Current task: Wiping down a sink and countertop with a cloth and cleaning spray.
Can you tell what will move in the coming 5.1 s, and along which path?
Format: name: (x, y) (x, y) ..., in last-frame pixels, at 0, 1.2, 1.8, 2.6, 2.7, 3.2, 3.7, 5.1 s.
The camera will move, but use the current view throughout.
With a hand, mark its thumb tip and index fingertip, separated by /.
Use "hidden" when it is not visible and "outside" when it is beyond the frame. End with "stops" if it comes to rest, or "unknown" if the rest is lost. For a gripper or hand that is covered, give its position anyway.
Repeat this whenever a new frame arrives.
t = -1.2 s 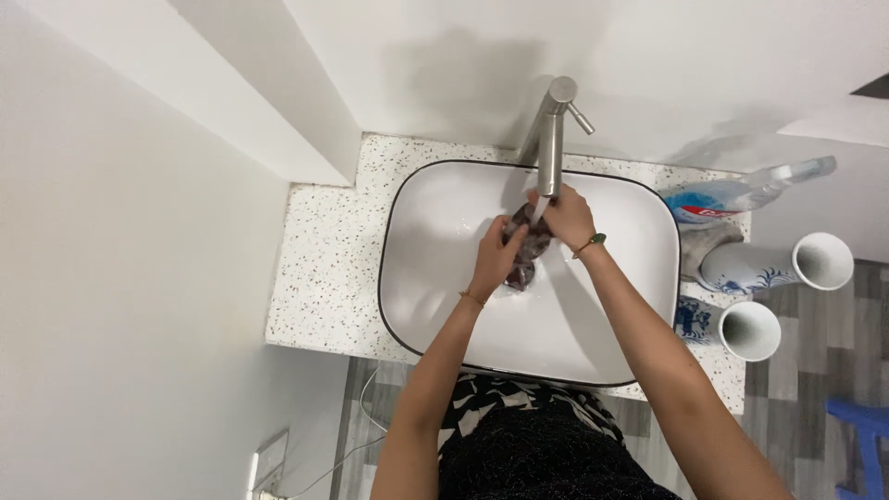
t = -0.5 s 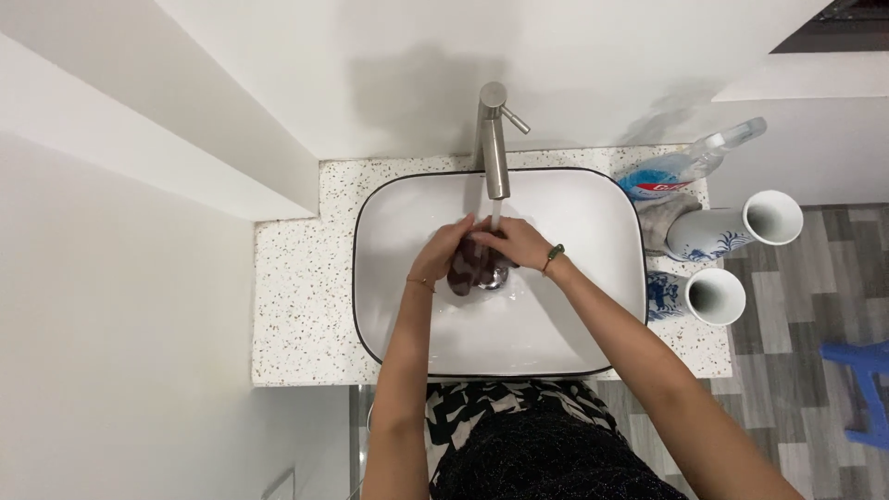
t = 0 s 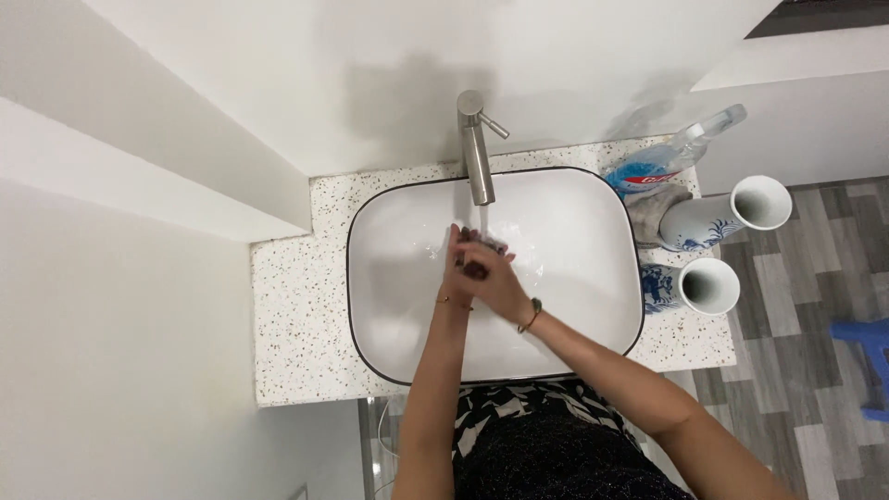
dark patterned cloth: (476, 258) (484, 247) (493, 252) (491, 256) (492, 254) (460, 237) (476, 250) (464, 245)
left hand: (451, 227)/(467, 240) (463, 220)/(463, 226) (481, 233)/(480, 235) (481, 223)/(485, 233) (481, 224)/(485, 235) (424, 219)/(434, 229) (463, 228)/(483, 227) (446, 222)/(470, 209)
right hand: (455, 263)/(470, 267) (490, 208)/(494, 222) (496, 229)/(501, 227) (483, 224)/(487, 222) (486, 216)/(492, 223) (488, 225)/(484, 240) (446, 284)/(464, 282) (441, 275)/(451, 273)

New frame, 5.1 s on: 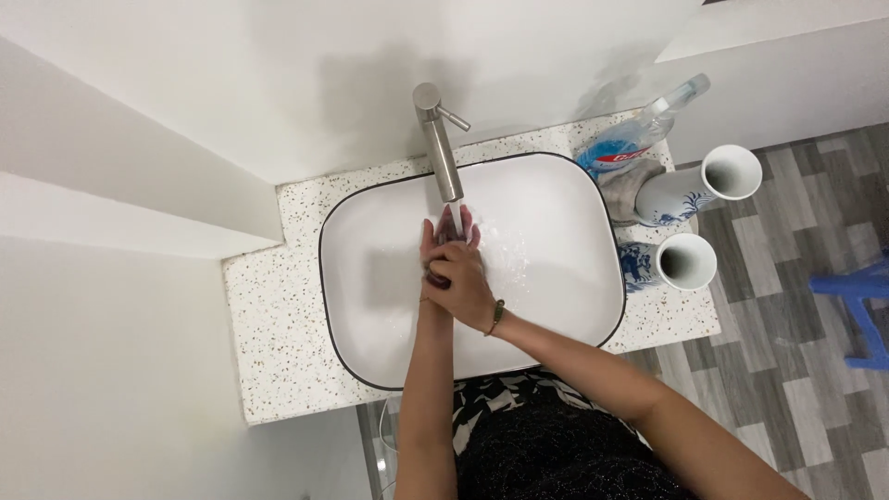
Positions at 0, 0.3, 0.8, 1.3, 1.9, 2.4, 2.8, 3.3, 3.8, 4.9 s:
dark patterned cloth: (446, 242) (448, 233) (452, 249) (465, 233) (471, 234) (474, 238) (479, 243) (473, 231) (463, 229) (477, 278)
left hand: (426, 219)/(449, 204) (439, 216)/(452, 209) (427, 225)/(452, 222) (447, 226)/(467, 224) (463, 224)/(474, 223) (469, 223)/(475, 210) (508, 244)/(496, 251) (502, 231)/(494, 239) (473, 217)/(482, 222) (494, 276)/(485, 284)
right hand: (424, 275)/(435, 272) (441, 207)/(452, 221) (428, 263)/(446, 262) (458, 213)/(468, 222) (450, 202)/(461, 196) (467, 207)/(458, 200) (445, 218)/(443, 221) (460, 199)/(457, 188) (474, 155)/(472, 121) (439, 244)/(437, 259)

